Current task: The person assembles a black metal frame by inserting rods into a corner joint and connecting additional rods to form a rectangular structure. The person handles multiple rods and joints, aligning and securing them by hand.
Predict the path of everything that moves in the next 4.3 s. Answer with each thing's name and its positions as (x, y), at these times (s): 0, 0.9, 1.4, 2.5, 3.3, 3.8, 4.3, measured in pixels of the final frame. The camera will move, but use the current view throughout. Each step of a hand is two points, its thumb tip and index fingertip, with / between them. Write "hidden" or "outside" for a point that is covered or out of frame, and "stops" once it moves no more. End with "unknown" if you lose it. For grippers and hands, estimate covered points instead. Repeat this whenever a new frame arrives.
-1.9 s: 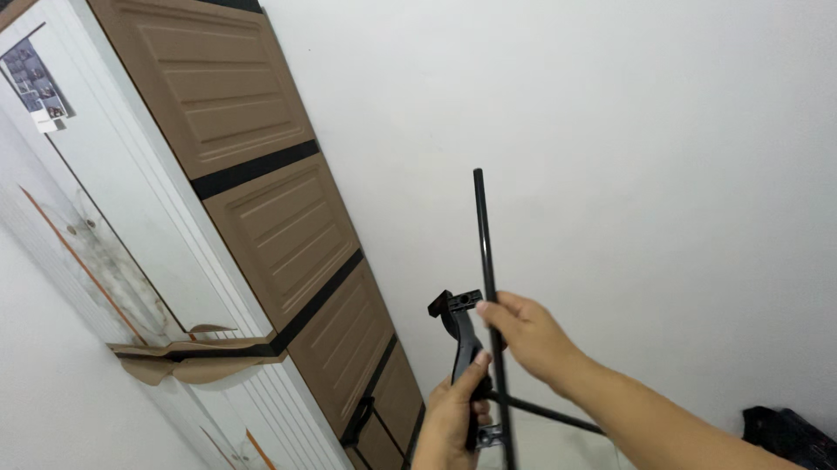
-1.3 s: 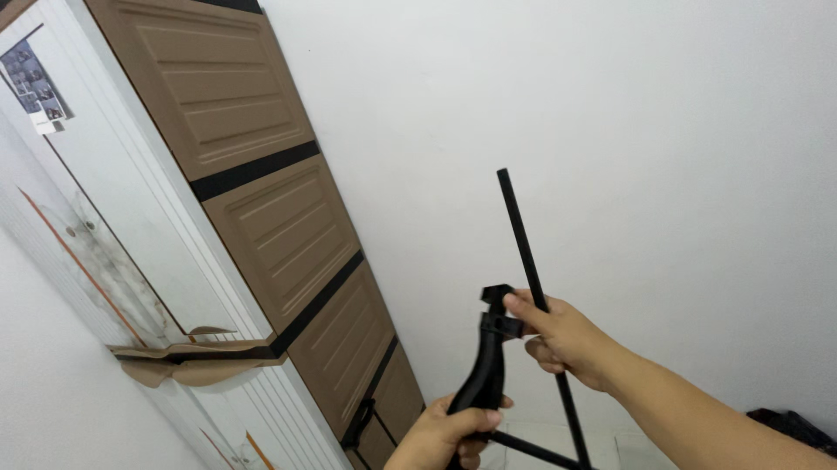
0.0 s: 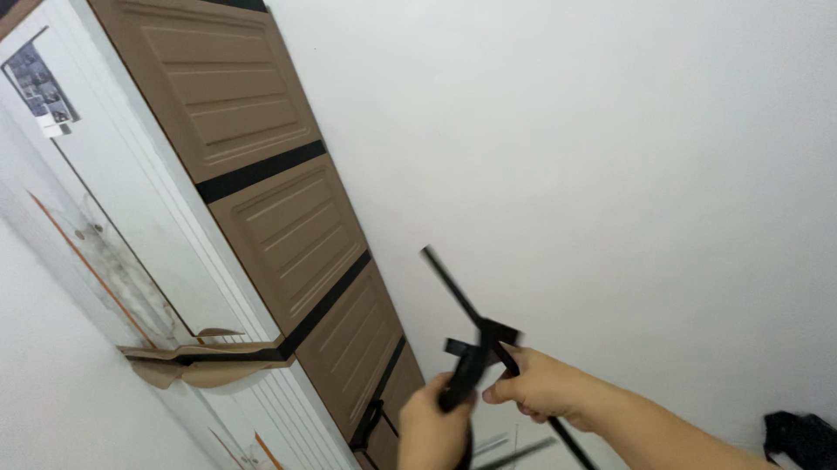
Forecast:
black metal rod: (513, 368) (653, 293) (646, 301) (647, 335) (630, 344) (661, 339) (653, 290)
curved black plastic frame brackets: (463, 381) (416, 425) (413, 430) (411, 396) (407, 387) (400, 372) (407, 378)
left hand: (467, 395)/(453, 377) (424, 425)/(438, 411) (427, 431)/(441, 418) (430, 404)/(433, 400) (430, 400)/(432, 390) (424, 376)/(423, 380) (432, 380)/(425, 358)
right hand: (489, 388)/(490, 367) (553, 353)/(520, 355) (533, 375)/(510, 366) (530, 354)/(520, 356) (529, 352)/(511, 361) (510, 349)/(510, 340) (501, 344)/(463, 324)

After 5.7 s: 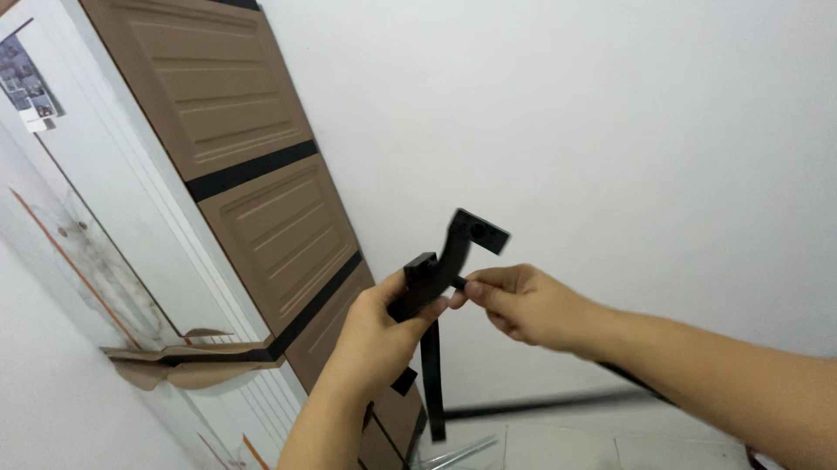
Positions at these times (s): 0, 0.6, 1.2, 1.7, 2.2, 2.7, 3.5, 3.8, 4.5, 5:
black metal rod: (608, 366) (648, 288) (653, 335) (668, 359) (502, 398) (670, 339) (646, 431) (680, 388) (466, 349) (617, 189)
curved black plastic frame brackets: (421, 294) (422, 381) (422, 402) (440, 385) (460, 406) (436, 392) (482, 436) (471, 441) (443, 391) (383, 217)
black metal rod: (556, 403) hidden hidden hidden hidden hidden hidden hidden (566, 434) (588, 394)
left hand: (442, 305)/(439, 290) (442, 387)/(444, 400) (439, 393)/(450, 411) (463, 388)/(469, 403) (471, 420)/(473, 429) (459, 396)/(461, 406) (466, 438)/(469, 375) (459, 426)/(453, 373) (434, 397)/(423, 313) (414, 221)/(411, 228)
right hand: (465, 285)/(458, 313) (493, 375)/(494, 357) (533, 390)/(492, 367) (547, 392)/(505, 358) (510, 392)/(522, 420) (510, 383)/(493, 362) (528, 414)/(534, 425) (523, 419)/(521, 404) (494, 359)/(486, 367) (446, 215)/(436, 185)

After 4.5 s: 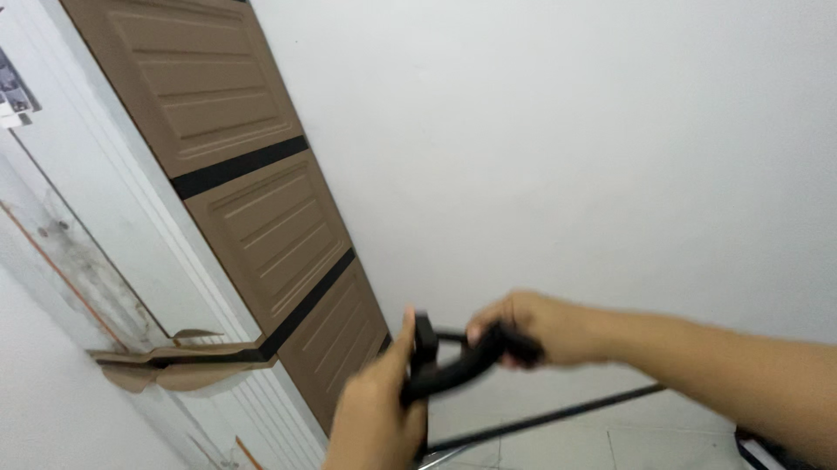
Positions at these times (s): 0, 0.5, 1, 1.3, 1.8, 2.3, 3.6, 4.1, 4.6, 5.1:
black metal rod: (452, 337) (603, 176) (561, 255) (673, 226) (552, 263) (527, 299) (465, 327) (432, 255) (398, 234) (524, 229)
curved black plastic frame brackets: (429, 379) (372, 202) (372, 246) (356, 238) (348, 279) (348, 294) (363, 237) (332, 260) (331, 344) (325, 340)
black metal rod: (549, 418) (573, 376) (526, 407) (529, 394) hidden hidden (348, 362) hidden hidden hidden
left hand: (420, 385)/(410, 301) (403, 206)/(399, 214) (379, 262)/(375, 214) (381, 245)/(375, 231) (370, 265)/(373, 294) (366, 292)/(364, 318) (365, 239)/(374, 206) (352, 256)/(359, 271) (340, 326)/(358, 332) (331, 317)/(352, 313)
right hand: (480, 346)/(472, 354) (435, 201)/(425, 171) (437, 234)/(464, 244) (416, 229)/(420, 221) (418, 284)/(423, 269) (397, 306)/(408, 301) (418, 252)/(393, 274) (411, 262)/(418, 265) (411, 250)/(402, 241) (370, 301)/(384, 296)

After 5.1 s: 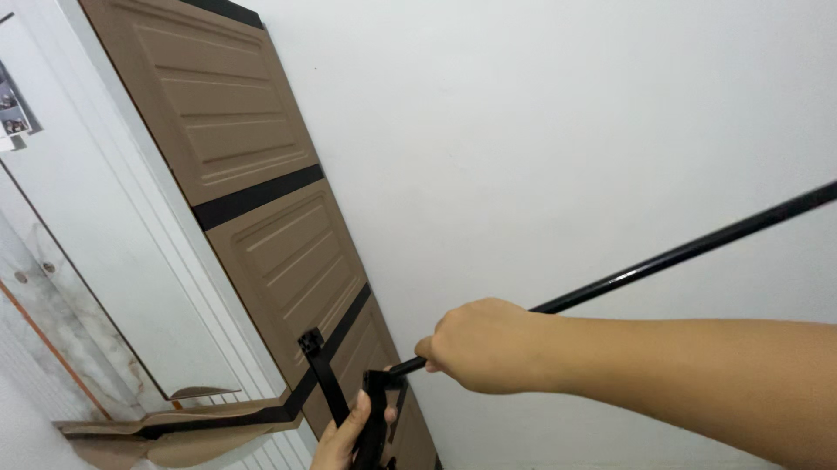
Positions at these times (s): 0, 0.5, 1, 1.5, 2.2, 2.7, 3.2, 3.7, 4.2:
black metal rod: (615, 281) (600, 284) (627, 291) (423, 325) (416, 270) (430, 255) (430, 259) (431, 263) (590, 408)
curved black plastic frame brackets: (356, 415) (369, 389) (371, 372) (355, 352) (358, 295) (362, 283) (385, 267) (389, 273) (439, 243)
black metal rod: hidden hidden hidden hidden (535, 467) (545, 452) (482, 466) (476, 464) (442, 454)
left hand: (363, 387)/(382, 378) (379, 360)/(396, 353) (397, 358)/(405, 390) (382, 341)/(388, 359) (366, 307)/(381, 280) (382, 282)/(384, 260) (404, 278)/(407, 258) (415, 276)/(413, 283) (463, 263)/(439, 259)
right hand: (433, 373)/(444, 365) (464, 352)/(433, 329) (434, 345)/(439, 350) (429, 338)/(437, 327) (416, 275)/(419, 289) (426, 265)/(435, 261) (430, 258)/(438, 282) (430, 267)/(438, 284) (467, 253)/(463, 267)

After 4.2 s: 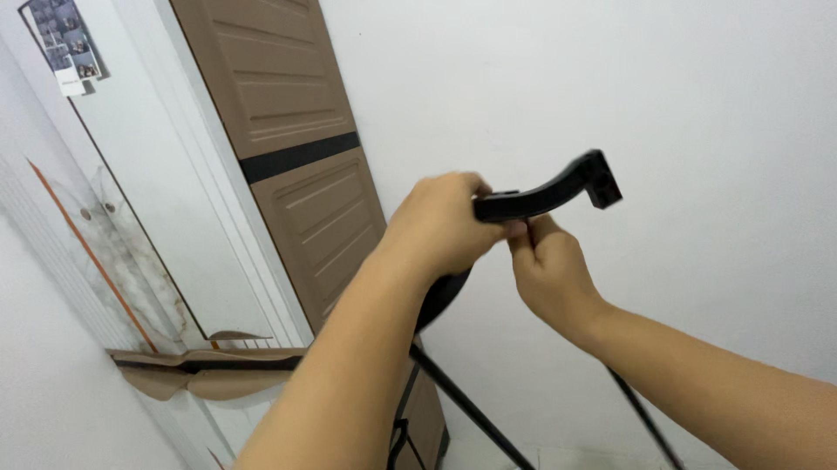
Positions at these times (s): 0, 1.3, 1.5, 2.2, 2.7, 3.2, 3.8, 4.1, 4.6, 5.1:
black metal rod: (628, 394) (618, 273) (613, 271) (674, 292) (644, 253) (650, 250) (657, 264) (648, 249) (634, 253) (643, 291)
curved black plastic frame brackets: (490, 209) (555, 65) (549, 74) (657, 48) (671, 84) (646, 99) (660, 100) (645, 90) (622, 98) (611, 114)
black metal rod: (471, 410) (484, 330) (472, 332) (523, 315) (504, 339) (532, 326) (529, 335) (507, 330) (495, 342) (513, 347)
left hand: (513, 231)/(489, 225) (597, 114)/(547, 123) (588, 119)/(535, 133) (670, 82)/(610, 89) (642, 92)/(622, 87) (616, 109)/(598, 115) (606, 103)/(603, 103) (605, 86)/(605, 90) (583, 110)/(572, 114) (559, 91)/(557, 97)
right hand: (516, 224)/(510, 239) (587, 111)/(560, 149) (576, 120)/(538, 150) (656, 124)/(620, 138) (660, 126)/(610, 165) (633, 130)/(594, 157) (630, 111)/(597, 155) (629, 103)/(596, 153) (604, 124)/(565, 152) (587, 157)/(572, 169)

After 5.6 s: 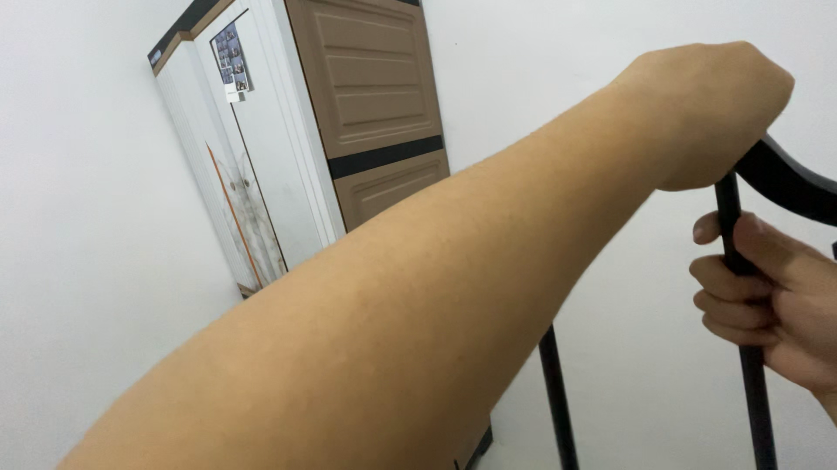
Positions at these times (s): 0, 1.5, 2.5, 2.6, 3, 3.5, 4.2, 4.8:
black metal rod: (751, 352) (755, 325) (795, 345) (798, 347) (793, 332) (776, 342) (741, 339) (749, 351)
curved black plastic frame brackets: (772, 170) (804, 141) (833, 143) (834, 144) (822, 124) (813, 125) (766, 159) (790, 157)
black metal rod: (558, 398) (554, 399) (566, 400) (555, 404) (573, 399) (563, 412) (566, 415) (571, 427)
left hand: (698, 132)/(704, 137) (756, 113)/(754, 118) (836, 87)/(807, 134) (836, 85)/(806, 135) outside/(812, 99) (797, 89)/(773, 116) (716, 108)/(698, 124) (737, 99)/(726, 123)
right hand: (751, 216)/(694, 249) (768, 177)/(736, 212) (822, 165)/(784, 229) (823, 162)/(793, 228) (796, 170)/(747, 194) (800, 160)/(727, 222) (740, 188)/(696, 219) (746, 171)/(719, 242)

